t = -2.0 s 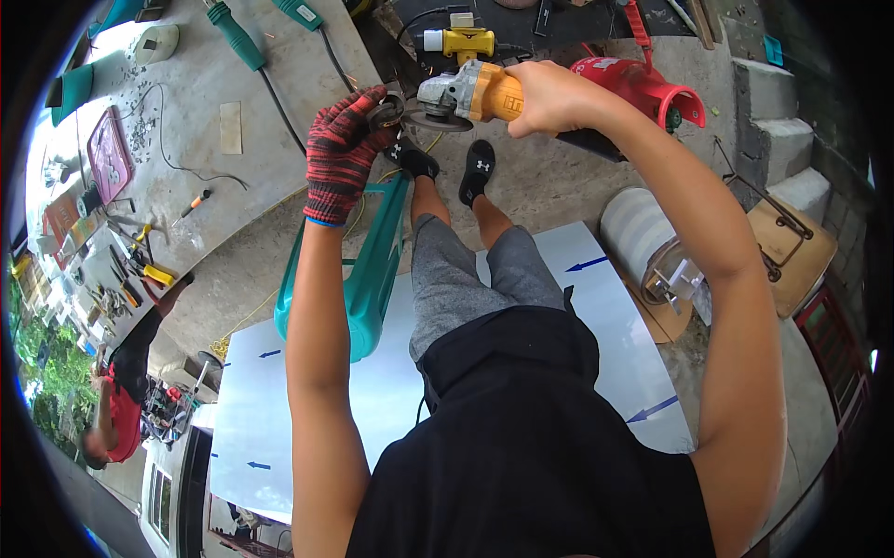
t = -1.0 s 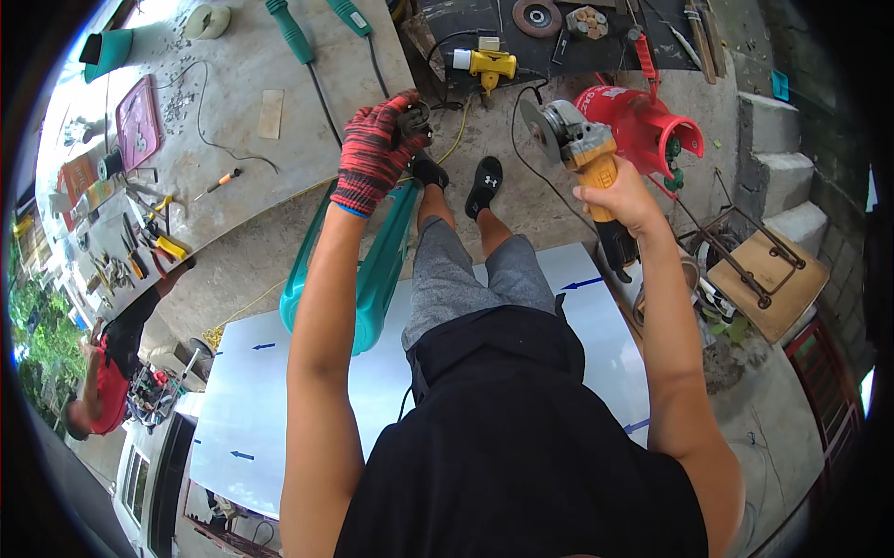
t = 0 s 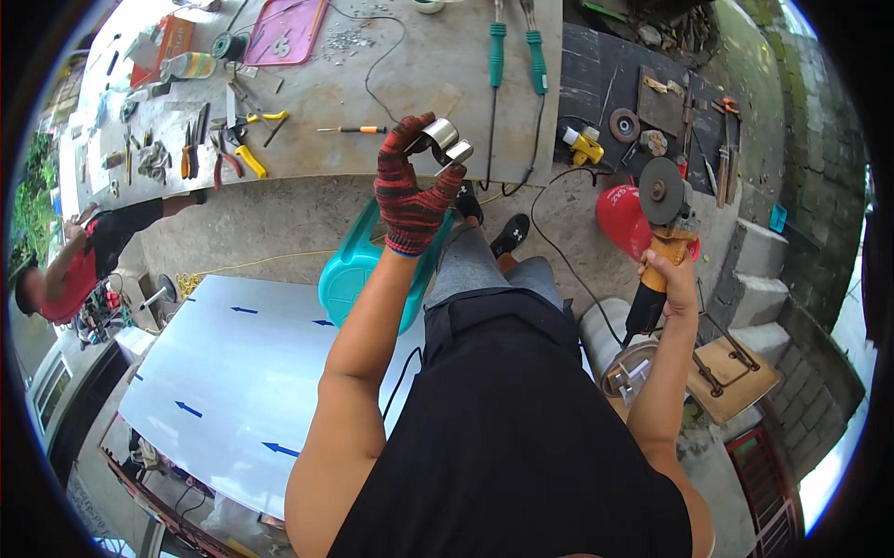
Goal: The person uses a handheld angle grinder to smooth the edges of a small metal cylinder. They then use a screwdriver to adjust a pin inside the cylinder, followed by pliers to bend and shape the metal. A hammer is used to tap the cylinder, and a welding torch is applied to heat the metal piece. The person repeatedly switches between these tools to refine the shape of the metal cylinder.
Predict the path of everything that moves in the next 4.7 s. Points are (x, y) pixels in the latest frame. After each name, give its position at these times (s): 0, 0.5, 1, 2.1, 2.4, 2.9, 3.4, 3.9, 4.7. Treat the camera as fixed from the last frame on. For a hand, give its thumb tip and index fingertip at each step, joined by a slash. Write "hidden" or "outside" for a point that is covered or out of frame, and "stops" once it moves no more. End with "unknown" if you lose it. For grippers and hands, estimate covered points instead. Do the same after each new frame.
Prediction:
orange and black angle grinder: (665, 251) (672, 246) (681, 242) (695, 201) (661, 158) (647, 148) (621, 115) (597, 87) (608, 102)
curved shiny metal piece with pins: (446, 142) (397, 144) (396, 163) (424, 143) (421, 150) stops
left hand: (465, 167)/(413, 121) (424, 172)/(360, 127) (413, 174)/(387, 132) (451, 151)/(420, 120) (624, 234)/(611, 209) (634, 223)/(614, 206) (623, 212)/(598, 175) (448, 247)/(429, 239) (408, 172)/(386, 161)
right hand: (650, 253)/(653, 239) (657, 247)/(659, 233) (665, 241)/(664, 229) (683, 196)/(680, 185) (661, 157)/(655, 148) (655, 144)/(640, 136) (612, 133)/(611, 122) (588, 98)/(593, 94) (614, 88)/(627, 89)

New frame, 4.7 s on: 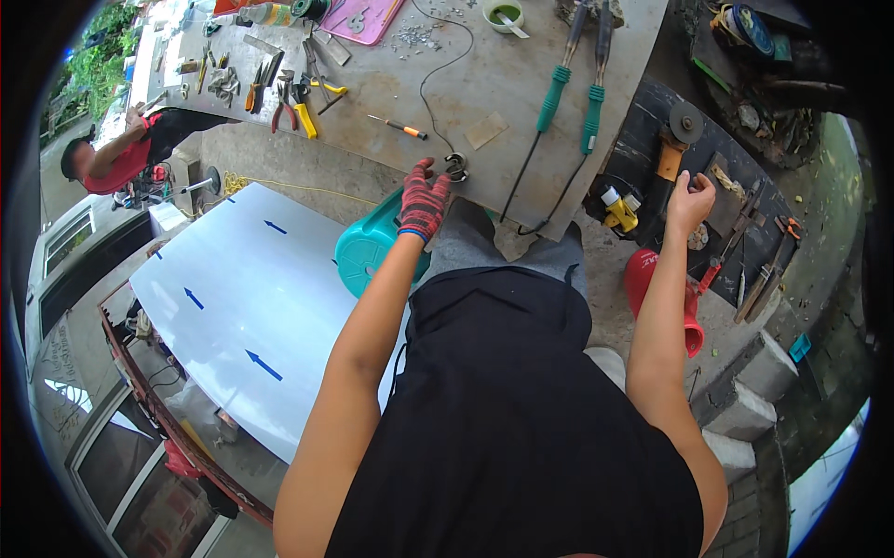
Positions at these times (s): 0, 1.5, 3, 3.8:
curved shiny metal piece with pins: (455, 167) (457, 186) (462, 193) (443, 195)
small orange and black screwdriver: (401, 128) (480, 221) (470, 214) (484, 238)
left hand: (445, 176)/(430, 158) (473, 172)/(485, 166) (473, 175)/(487, 182) (456, 172)/(472, 173)
right hand: (677, 168)/(691, 173) (477, 231)/(482, 220) (464, 226)/(471, 213) (472, 249)/(484, 242)

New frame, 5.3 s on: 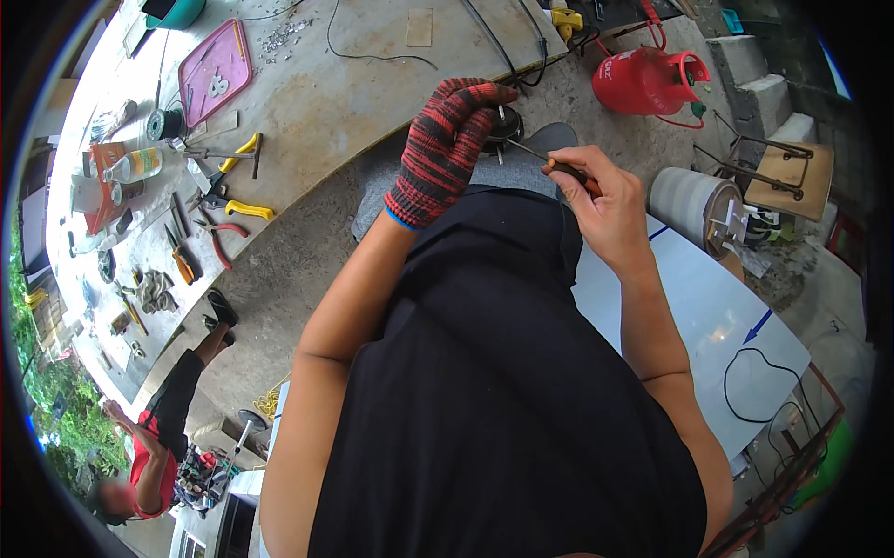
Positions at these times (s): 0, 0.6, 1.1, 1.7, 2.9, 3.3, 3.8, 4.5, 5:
curved shiny metal piece with pins: (503, 126) (508, 126) (507, 123) (477, 106) (456, 105) (450, 108) (446, 99) (463, 103) (464, 110)
small orange and black screwdriver: (550, 162) (555, 155) (550, 155) (565, 139) (515, 145) (518, 144) (540, 136) (548, 112) (546, 112)
left hand: (490, 116)/(510, 97) (493, 116)/(514, 99) (491, 113)/(509, 95) (452, 93)/(469, 73) (454, 112)/(444, 73) (429, 100)/(434, 76) (417, 93)/(423, 64) (461, 114)/(446, 70) (463, 140)/(445, 69)
right hand: (558, 173)/(557, 158) (561, 166)/(558, 152) (561, 164)/(555, 150) (565, 150)/(568, 138) (522, 158)/(526, 141) (525, 154)/(529, 138) (542, 148)/(547, 131) (546, 134)/(546, 104) (547, 134)/(547, 104)

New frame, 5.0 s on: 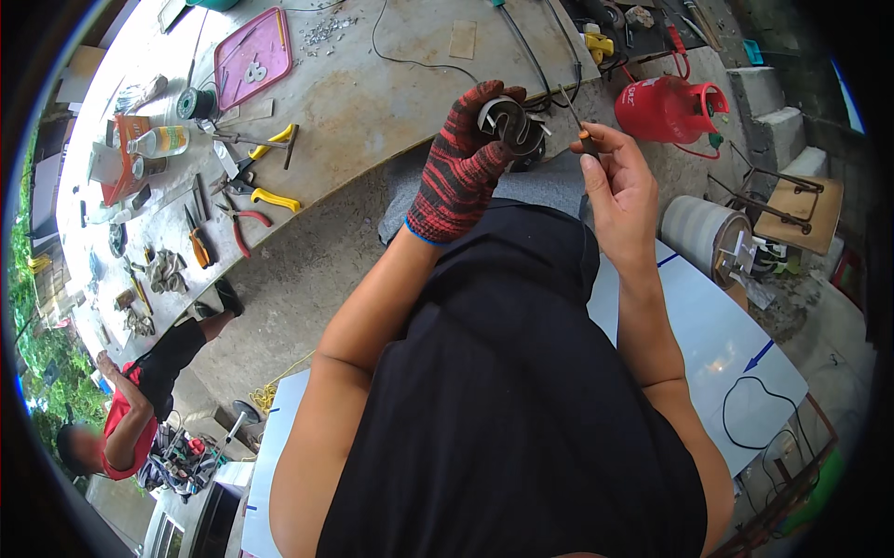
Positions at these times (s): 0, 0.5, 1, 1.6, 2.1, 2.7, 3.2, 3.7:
curved shiny metal piece with pins: (511, 126) (501, 123) (496, 117) (467, 116) (467, 119) (457, 119) (461, 134) (457, 140)
small orange and black screwdriver: (584, 135) (577, 132) (571, 116) (538, 143) (527, 139) (528, 140) (527, 153) (514, 158)
left hand: (510, 154)/(495, 84) (501, 152)/(488, 82) (500, 136)/(488, 87) (486, 139)/(455, 88) (472, 141)/(461, 97) (484, 135)/(447, 93) (505, 156)/(446, 106) (498, 155)/(439, 112)
right hand: (583, 157)/(585, 128) (582, 155)/(580, 127) (576, 135)/(576, 106) (558, 175)/(549, 141) (556, 175)/(536, 142) (550, 164)/(534, 136) (548, 175)/(537, 152) (541, 175)/(528, 151)

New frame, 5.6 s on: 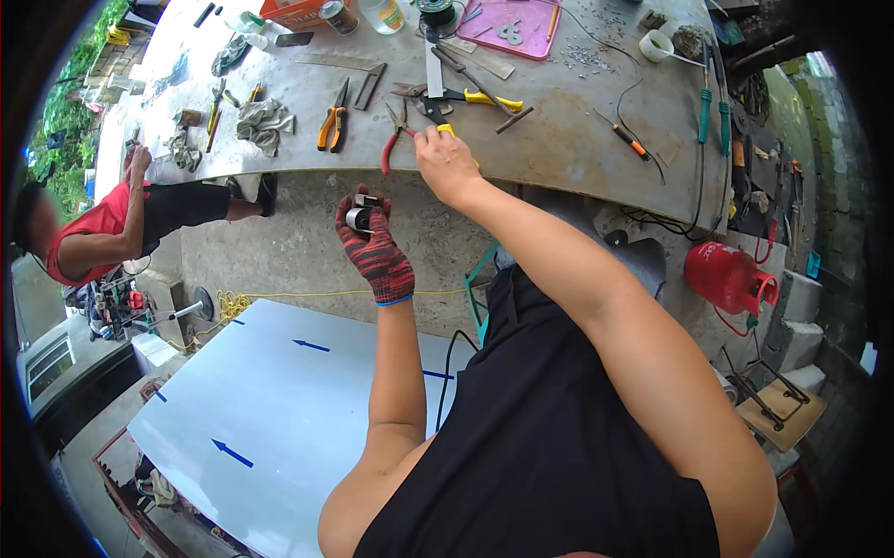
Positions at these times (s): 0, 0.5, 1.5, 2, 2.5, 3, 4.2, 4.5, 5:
curved shiny metal piece with pins: (363, 213) (400, 194) (663, 204) (669, 212) (669, 214) (664, 217) stops
red-handled long-nose pliers: (401, 128) (442, 148) (699, 278) (700, 279) (700, 281) (696, 282) (695, 284) (695, 287) (695, 297)
left hand: (379, 204)/(349, 194) (423, 192)/(387, 176) (668, 232)/(676, 180) (681, 243)/(678, 182) (677, 245)/(680, 188) (673, 244)/(678, 194) (673, 246)/(682, 202) (669, 250)/(679, 206) (662, 248)/(681, 203)
right hand: (429, 156)/(425, 145) (487, 155)/(479, 150) (689, 307)/(676, 314) (694, 307)/(683, 324) (700, 303)/(680, 324) (696, 301)/(682, 321) (698, 302)/(682, 322) (696, 309)/(680, 328) (692, 320)/(673, 338)

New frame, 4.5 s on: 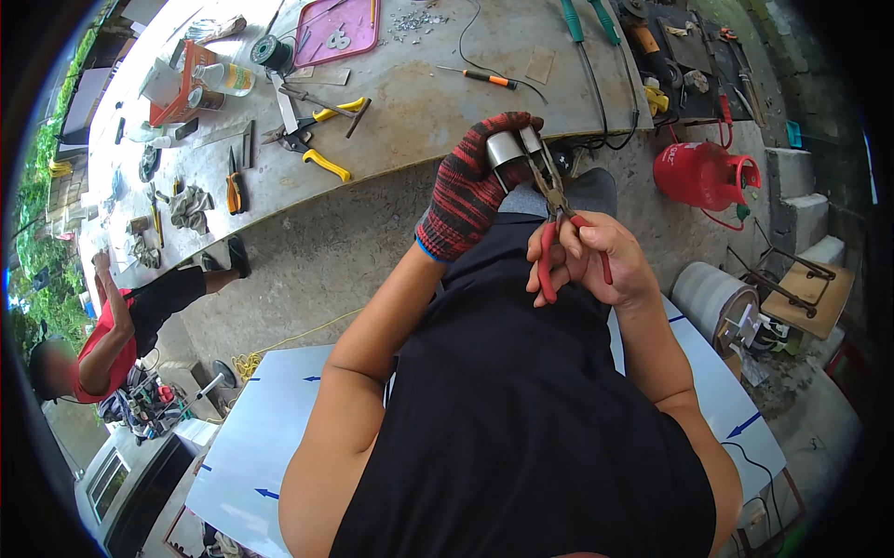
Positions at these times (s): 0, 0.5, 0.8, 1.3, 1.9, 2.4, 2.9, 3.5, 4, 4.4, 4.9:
curved shiny metal piece with pins: (511, 145) (510, 146) (513, 158) (513, 163) (516, 168) (519, 169) (510, 158) (493, 147) (501, 151) stops
red-handled long-nose pliers: (556, 204) (559, 216) (560, 214) (559, 217) (559, 214) (563, 211) (554, 213) (545, 220) (540, 208) (545, 198) (540, 195)
left hand: (534, 173)/(524, 119) (530, 174)/(523, 115) (525, 173)/(527, 126) (520, 175)/(526, 132) (514, 171)/(533, 136) (504, 165)/(539, 138) (532, 183)/(523, 128) (516, 167)/(501, 121) (513, 168)/(510, 126) (517, 165)/(519, 129) (514, 167)/(520, 139)
right hand: (592, 227)/(585, 256) (590, 242)/(576, 271) (591, 241)/(576, 272) (587, 240)/(584, 270) (590, 237)/(581, 269) (592, 231)/(591, 261) (581, 237)/(571, 267) (572, 245)/(548, 271) (566, 234)/(538, 254) (566, 220)/(546, 246) (560, 218)/(540, 243)

